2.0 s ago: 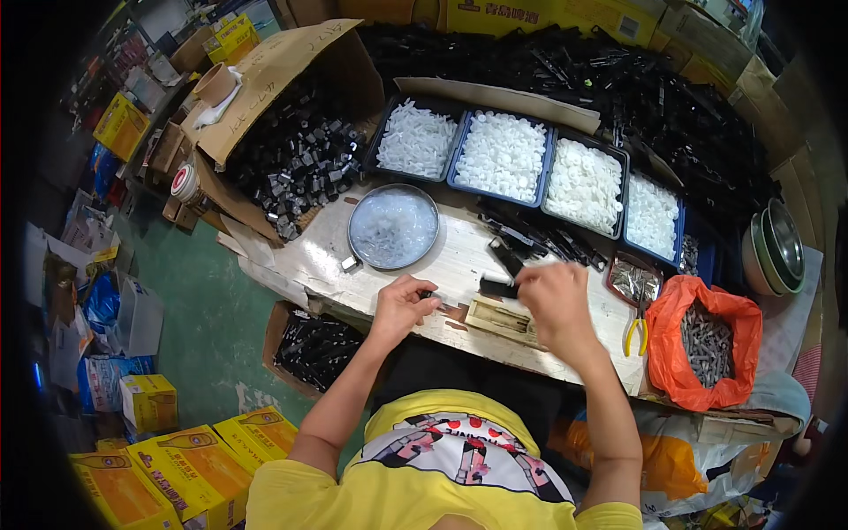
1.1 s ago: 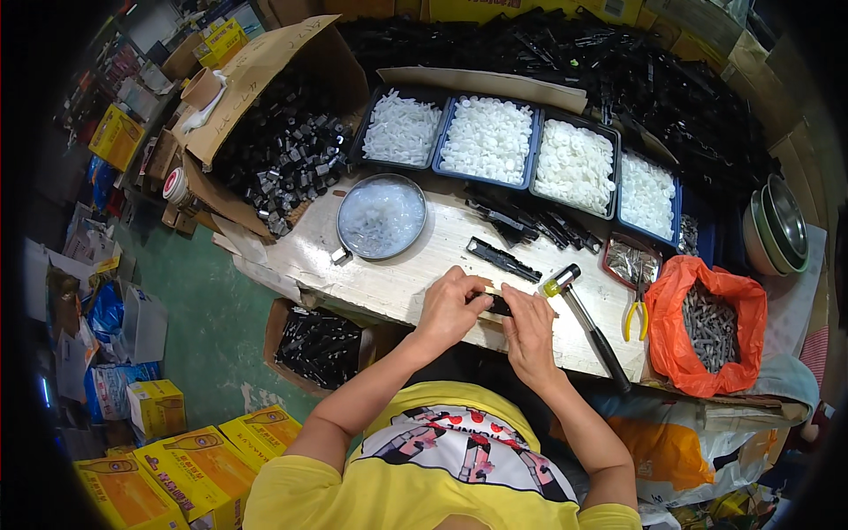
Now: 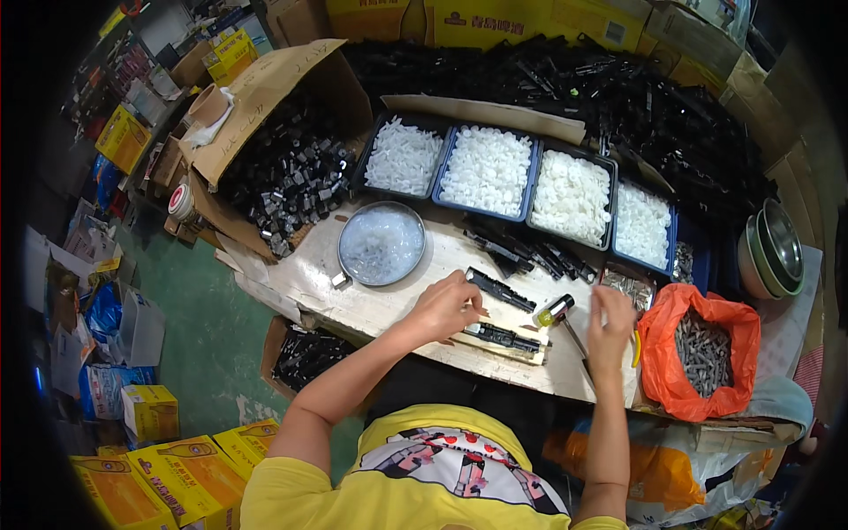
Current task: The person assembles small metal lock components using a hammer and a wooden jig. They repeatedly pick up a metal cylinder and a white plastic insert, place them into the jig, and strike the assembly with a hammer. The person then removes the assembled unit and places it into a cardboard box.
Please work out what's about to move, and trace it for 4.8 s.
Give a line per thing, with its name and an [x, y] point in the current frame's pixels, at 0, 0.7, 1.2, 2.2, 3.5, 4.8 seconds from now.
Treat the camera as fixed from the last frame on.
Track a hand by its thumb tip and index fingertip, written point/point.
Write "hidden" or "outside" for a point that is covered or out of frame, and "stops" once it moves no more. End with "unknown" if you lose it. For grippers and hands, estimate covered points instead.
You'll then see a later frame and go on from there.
white plastic insert: hidden [496, 176] [485, 209] [497, 323] [484, 326] hidden
left hand: [476, 316]/[472, 309] [495, 185]/[496, 181] [495, 214]/[494, 211] [492, 328]/[499, 315] [481, 332]/[485, 318] [554, 224]/[551, 227]
right hand: [595, 300]/[596, 291] [618, 290]/[618, 285] [614, 292]/[612, 285] [508, 327]/[504, 319] [497, 333]/[495, 330] [619, 282]/[618, 275]

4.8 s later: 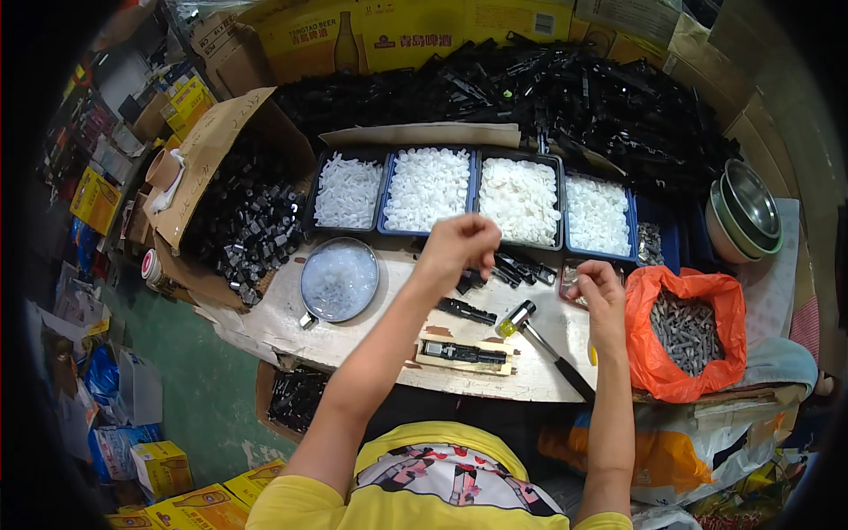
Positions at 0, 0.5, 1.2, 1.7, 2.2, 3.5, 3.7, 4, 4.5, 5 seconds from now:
round cream plastic insert: [493, 235] [478, 342] [481, 347] [475, 346] [469, 350] hidden hidden hidden hidden hidden
small white plastic insert: hidden hidden hidden hidden hidden hidden hidden [569, 194] [563, 257] [496, 335]
left hand: [498, 234]/[496, 237] [470, 345]/[472, 335] [472, 352]/[472, 342] [465, 347]/[464, 341] [453, 355]/[452, 338] [573, 223]/[572, 220] [570, 222]/[573, 220] [571, 225]/[575, 223] [556, 253]/[567, 251] [489, 337]/[499, 327]
right hand: [579, 278]/[577, 271] [490, 321]/[487, 315] [486, 333]/[481, 328] [478, 346]/[479, 337] [480, 356]/[480, 350] [580, 292]/[582, 285] [579, 289]/[577, 283] [582, 290]/[581, 278] [578, 291]/[578, 282] [518, 329]/[516, 324]

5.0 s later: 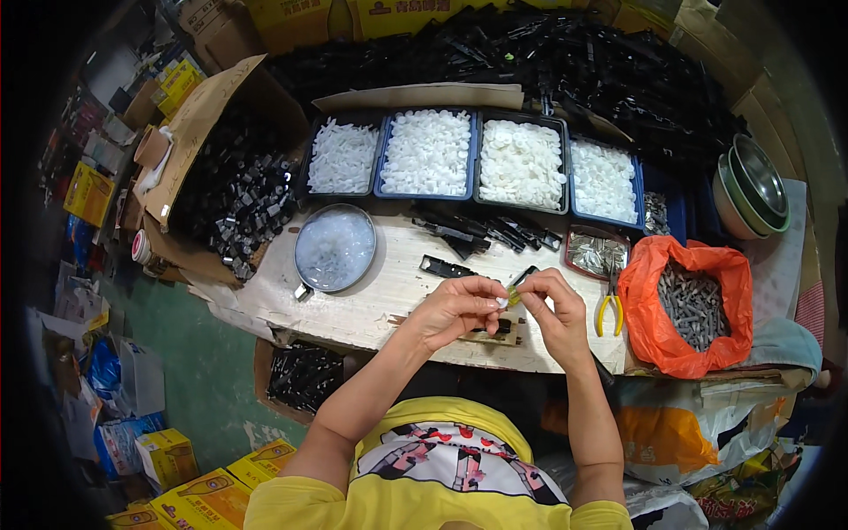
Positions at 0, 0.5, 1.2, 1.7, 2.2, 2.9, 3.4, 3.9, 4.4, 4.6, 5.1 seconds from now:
black plastic housing: [493, 327] [493, 327] [493, 327] [493, 327] [460, 320] [480, 324] [467, 321] stops
grey cylinder: hidden hidden hidden hidden hidden hidden hidden [685, 303] [688, 297] [657, 285] [517, 305]
small white plastic insert: [501, 302] [481, 311] [476, 310] [475, 317] [467, 316] hidden hidden hidden hidden hidden hidden
slim white plastic insert: hidden hidden hidden hidden hidden hidden hidden [335, 137] [330, 250] [336, 264] [367, 269]
left hand: [494, 303]/[504, 294] [474, 314]/[489, 306] [465, 310]/[482, 300] [452, 316]/[458, 298] [459, 329]/[460, 322] [470, 333]/[473, 321] [358, 181]/[352, 171] [344, 145]/[342, 140] [331, 254]/[328, 246] [335, 267]/[335, 264] [364, 277]/[363, 266]
right hand: [524, 296]/[523, 290] [502, 300]/[500, 297] [483, 315]/[481, 301] [484, 325]/[486, 319] [478, 326]/[480, 326] [675, 321]/[683, 311] [665, 310]/[669, 309] [677, 300]/[677, 300] [685, 300]/[687, 289] [655, 294]/[657, 278] [523, 315]/[519, 301]

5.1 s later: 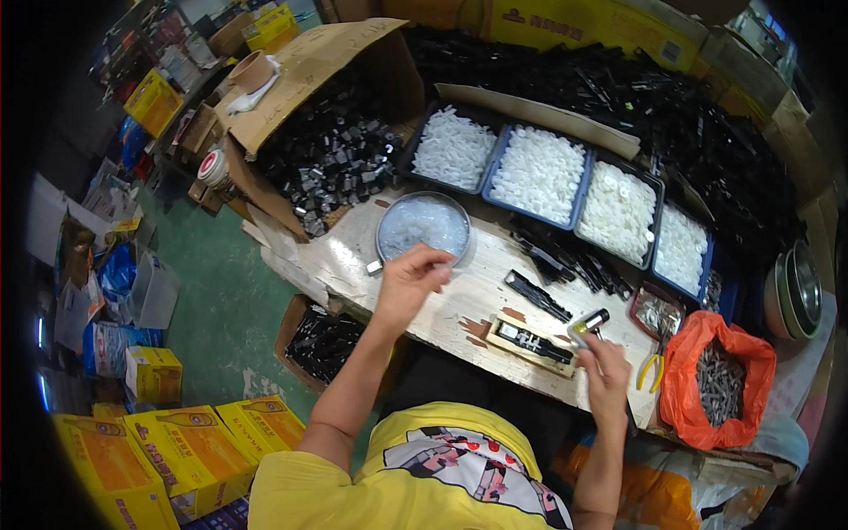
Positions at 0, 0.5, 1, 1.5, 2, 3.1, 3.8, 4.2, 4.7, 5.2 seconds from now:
black plastic housing cover: [538, 295] [538, 295] [538, 295] [538, 295] [538, 295] [538, 295] [538, 295] [538, 295] [534, 296] [565, 284]
grey cylinder: [580, 339] [540, 332] [561, 344] [547, 357] [562, 358] [554, 354] stops
slim white plastic insert: [450, 268] [519, 323] [527, 337] [534, 350] [542, 347] [536, 345] [537, 347] [537, 347] hidden hidden
left hand: [445, 275]/[447, 264] [511, 326]/[515, 316] [521, 340]/[523, 333] [526, 354]/[533, 347] [522, 349]/[529, 332] [525, 350]/[533, 330] [522, 351]/[528, 347] [521, 351]/[527, 348] [522, 352]/[528, 349] [503, 337]/[505, 328]
right hand: [582, 350]/[582, 336] [544, 346]/[547, 333] [562, 354]/[560, 343] [556, 363]/[547, 354] [577, 360]/[574, 361] [566, 357]/[565, 360] [560, 356]/[570, 359] [559, 355]/[572, 359] [550, 324]/[557, 321] [564, 299]/[569, 277]

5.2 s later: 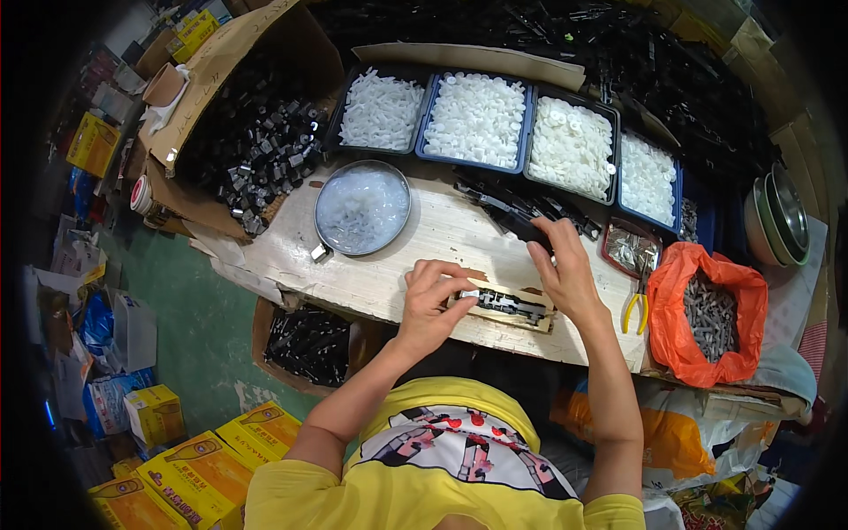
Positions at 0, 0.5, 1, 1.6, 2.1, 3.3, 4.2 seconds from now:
black plastic housing: [504, 303] [479, 298] [500, 307] [510, 307] [507, 306] [515, 310] [471, 303]
black plastic housing cover: [527, 233] [479, 294] [500, 302] [509, 303] [507, 303] [518, 306] [472, 299]
yellow-faced hammer: [590, 302] [590, 302] [590, 302] [582, 339] [554, 343] [604, 313] [585, 316]
yellow-handled pliers: [637, 301] [637, 301] [637, 301] [637, 301] [637, 301] [637, 301] [537, 333]
left hand: [469, 301]/[469, 290] [442, 301]/[444, 285] [465, 308]/[480, 291] [462, 308]/[500, 307] [463, 301]/[504, 286] [495, 320]/[514, 279] [479, 310]/[487, 289]
right hand: [530, 250]/[532, 225] [491, 313]/[491, 288] [540, 301]/[548, 275] [570, 344]/[574, 324] [552, 338]/[557, 332] [583, 296]/[587, 297] [531, 340]/[539, 339]

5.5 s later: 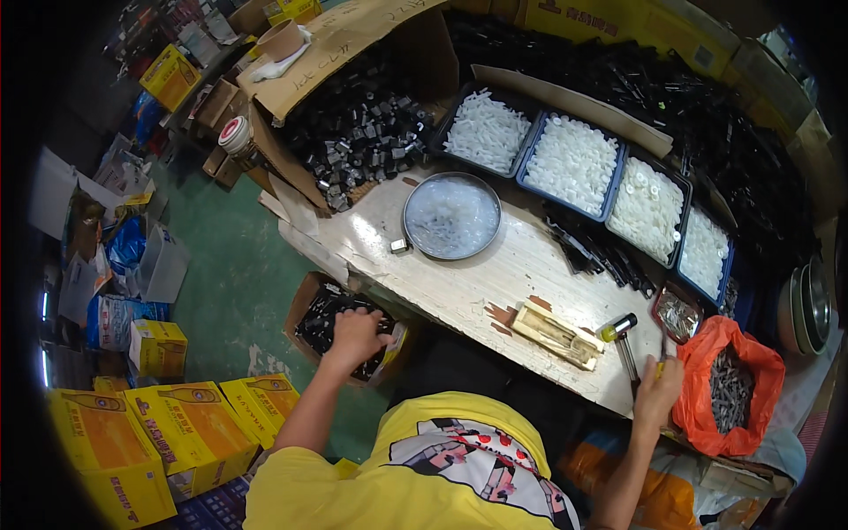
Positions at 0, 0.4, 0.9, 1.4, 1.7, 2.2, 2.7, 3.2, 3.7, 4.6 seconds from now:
yellow-handled pliers: [661, 362] [679, 365] stops
small metal latch block: [399, 245] [393, 240] [388, 252] [434, 280] [452, 294] [475, 301] [507, 316] [531, 322] [524, 317] [520, 322]
black plastic housing: hidden hidden [620, 270] [602, 268] [607, 267] [604, 271] [545, 329] [549, 333] stops
left hand: [400, 336]/[392, 318] [399, 249]/[394, 230] [400, 260]/[397, 250] [442, 286]/[440, 275] [451, 286]/[456, 280] [472, 295]/[477, 289] [505, 310]/[506, 303] [537, 318]/[534, 311] [532, 314]/[531, 306] [570, 171]/[568, 166]
right hand: [641, 361]/[648, 363] [654, 329]/[661, 324] [614, 290]/[619, 286] [612, 292]/[614, 287] [613, 289]/[617, 280] [606, 295]/[607, 281] [580, 359]/[574, 346] [579, 360]/[571, 343] [592, 352]/[590, 336] [666, 311]/[666, 305]

